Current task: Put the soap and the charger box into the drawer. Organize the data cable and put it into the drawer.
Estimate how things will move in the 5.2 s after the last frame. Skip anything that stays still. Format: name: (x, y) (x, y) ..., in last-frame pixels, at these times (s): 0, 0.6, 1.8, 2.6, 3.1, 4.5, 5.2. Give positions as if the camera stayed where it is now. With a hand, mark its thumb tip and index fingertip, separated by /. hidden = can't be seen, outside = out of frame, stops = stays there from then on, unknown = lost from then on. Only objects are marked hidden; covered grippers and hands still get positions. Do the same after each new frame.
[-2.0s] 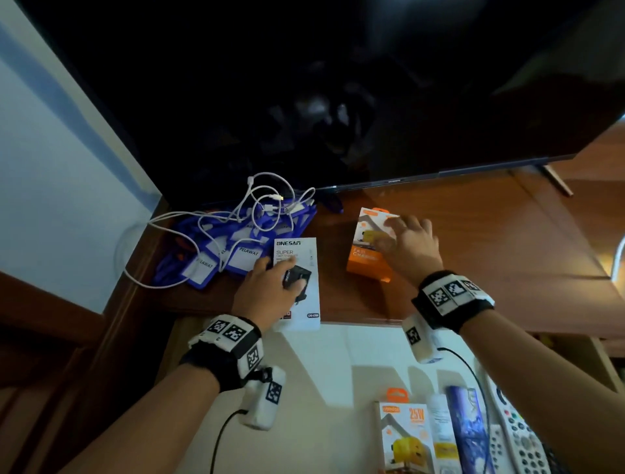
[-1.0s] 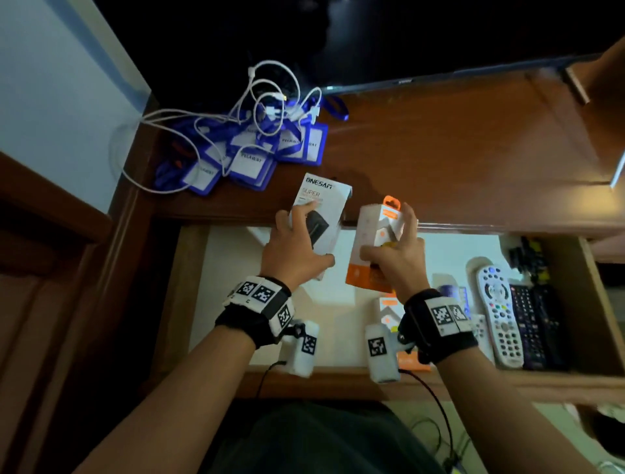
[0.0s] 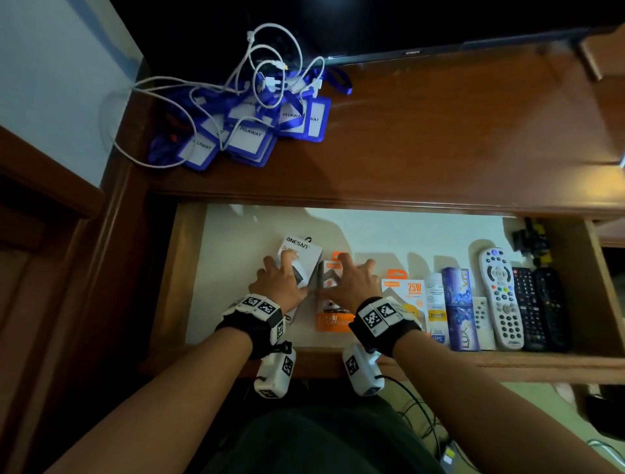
white Onesam charger box: (295, 274) (313, 303) (318, 307) (318, 302) stops
orange 25W charger box: (335, 295) (362, 304) stops
white data cable: (151, 93) (151, 93) (151, 93) (150, 87) (202, 58) (95, 118) outside
left hand: (316, 288)/(292, 258) (327, 304)/(306, 284) (313, 302)/(286, 263) (231, 87)/(224, 65) (202, 48)/(199, 64) outside outside
right hand: (316, 291)/(339, 259) (380, 270)/(385, 260) (374, 288)/(373, 277) (354, 179)/(374, 151) (352, 179)/(373, 151) (226, 203)/(237, 212) outside

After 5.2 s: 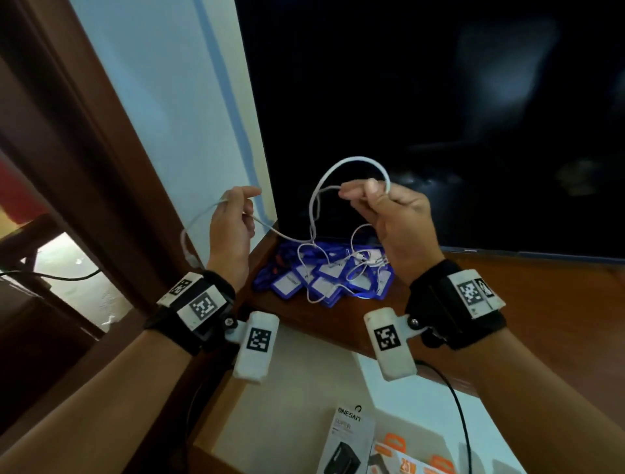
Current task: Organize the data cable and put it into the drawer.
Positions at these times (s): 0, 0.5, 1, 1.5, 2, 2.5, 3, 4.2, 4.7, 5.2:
white data cable: (314, 195) (400, 175) (488, 304) (444, 407) (491, 323) (496, 330) (554, 320) (409, 276) (375, 255) (359, 220)
left hand: (239, 193)/(261, 192) (297, 175)/(312, 173) (363, 203)/(380, 201) (450, 252)/(461, 281) (454, 241)/(480, 261) (484, 312)/(484, 279) (444, 301)/(442, 321) (404, 257)/(416, 292) (360, 228)/(347, 247) (337, 201)/(334, 217)
right hand: (368, 188)/(350, 199) (485, 104)/(471, 96) (559, 243)/(547, 254) (539, 358)/(522, 348) (474, 324)/(475, 336) (521, 324)/(539, 336) (585, 328)/(601, 339) (431, 265)/(433, 280) (424, 286)/(429, 291) (412, 281)/(418, 290)

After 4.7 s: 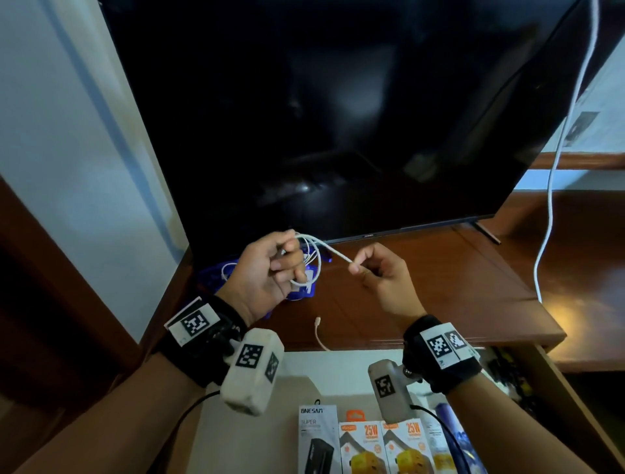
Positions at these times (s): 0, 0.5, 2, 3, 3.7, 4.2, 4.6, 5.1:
white data cable: (312, 249) (289, 223) (307, 264) (301, 263) (262, 224) (287, 260) (295, 253) (262, 224)
left hand: (292, 230)/(287, 249) (263, 211)/(267, 225) (303, 235)/(316, 259) (290, 233)/(285, 258) (243, 207)/(260, 221) (288, 235)/(299, 260) (277, 230)/(283, 251) (241, 209)/(259, 223)
right hand: (352, 267)/(357, 269) (341, 266)/(348, 272) (323, 253)/(324, 270) (310, 246)/(309, 265) (296, 274)/(296, 283) (294, 244)/(297, 255) (315, 250)/(328, 258) (310, 279)/(317, 287)

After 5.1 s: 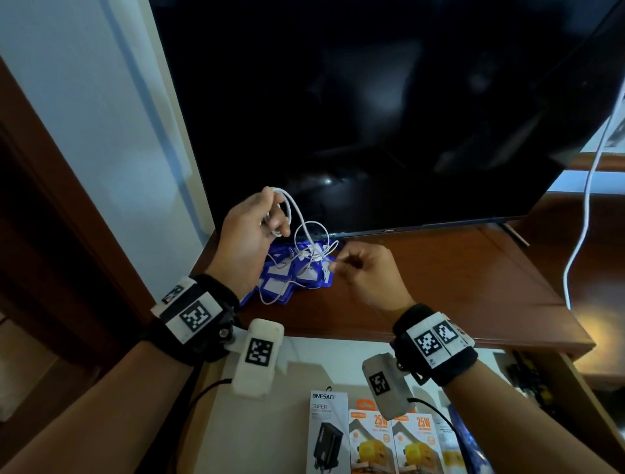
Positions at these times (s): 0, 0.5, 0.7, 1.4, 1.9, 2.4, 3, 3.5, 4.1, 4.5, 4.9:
white data cable: (287, 207) (313, 269) (309, 274) (286, 235) (313, 255) (319, 266) (322, 279) (323, 313) (320, 283) (323, 285) (327, 287)
left hand: (269, 192)/(284, 205) (320, 235)/(326, 260) (321, 240)/(324, 269) (270, 217)/(279, 230) (323, 243)/(317, 272) (330, 246)/(325, 257) (324, 279)/(326, 260) (322, 315)/(334, 295) (313, 273)/(321, 259) (318, 273)/(318, 258) (323, 277)/(321, 259)
right hand: (330, 264)/(336, 272) (321, 247)/(322, 259) (321, 248)/(324, 256) (332, 274)/(339, 281) (317, 258)/(318, 266) (328, 279)/(325, 281) (333, 279)/(335, 280) (337, 289)/(339, 288) (326, 283)/(323, 280) (328, 289)/(323, 282) (329, 292)/(320, 271)

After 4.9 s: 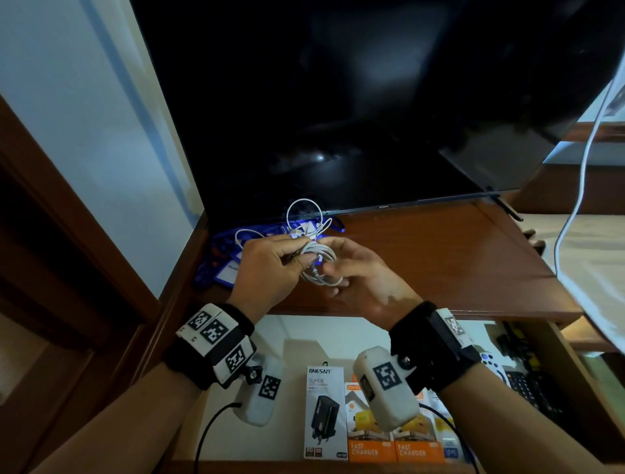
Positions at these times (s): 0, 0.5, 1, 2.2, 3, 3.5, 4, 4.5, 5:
white data cable: (319, 264) (306, 253) (307, 250) (342, 281) (334, 276) (334, 288) (325, 293) (304, 293) (292, 291)
left hand: (315, 253)/(313, 236) (296, 239)/(296, 224) (298, 241)/(297, 231) (322, 274)/(333, 266) (311, 265)/(317, 260) (314, 279)/(318, 276) (300, 280)/(308, 283) (277, 281)/(292, 280) (273, 288)/(273, 287)
right hand: (321, 269)/(313, 248) (328, 267)/(329, 277) (327, 259)/(322, 276) (339, 290)/(335, 291) (317, 279)/(325, 280) (327, 289)/(315, 289) (328, 292)/(326, 292) (307, 290)/(311, 291) (300, 285)/(300, 283)

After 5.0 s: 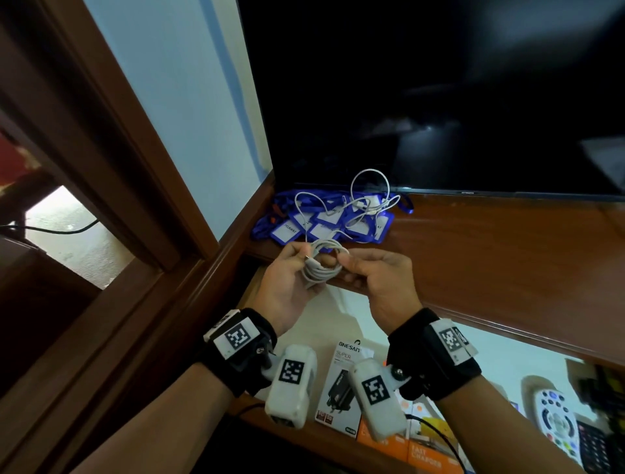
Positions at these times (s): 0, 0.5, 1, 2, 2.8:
white data cable: (324, 261) (318, 268) (277, 317) hidden (238, 369)
white data cable: (365, 203) (365, 203) (365, 203) (353, 204) (351, 194)
left hand: (312, 254)/(310, 253) (319, 263)/(317, 263) (287, 308)/(280, 305) (254, 348)/(254, 353) (303, 262)/(301, 247)
right hand: (339, 258)/(340, 256) (335, 268)/(337, 265) (332, 263)/(333, 261) (330, 217)/(334, 212) (353, 168)/(356, 155)

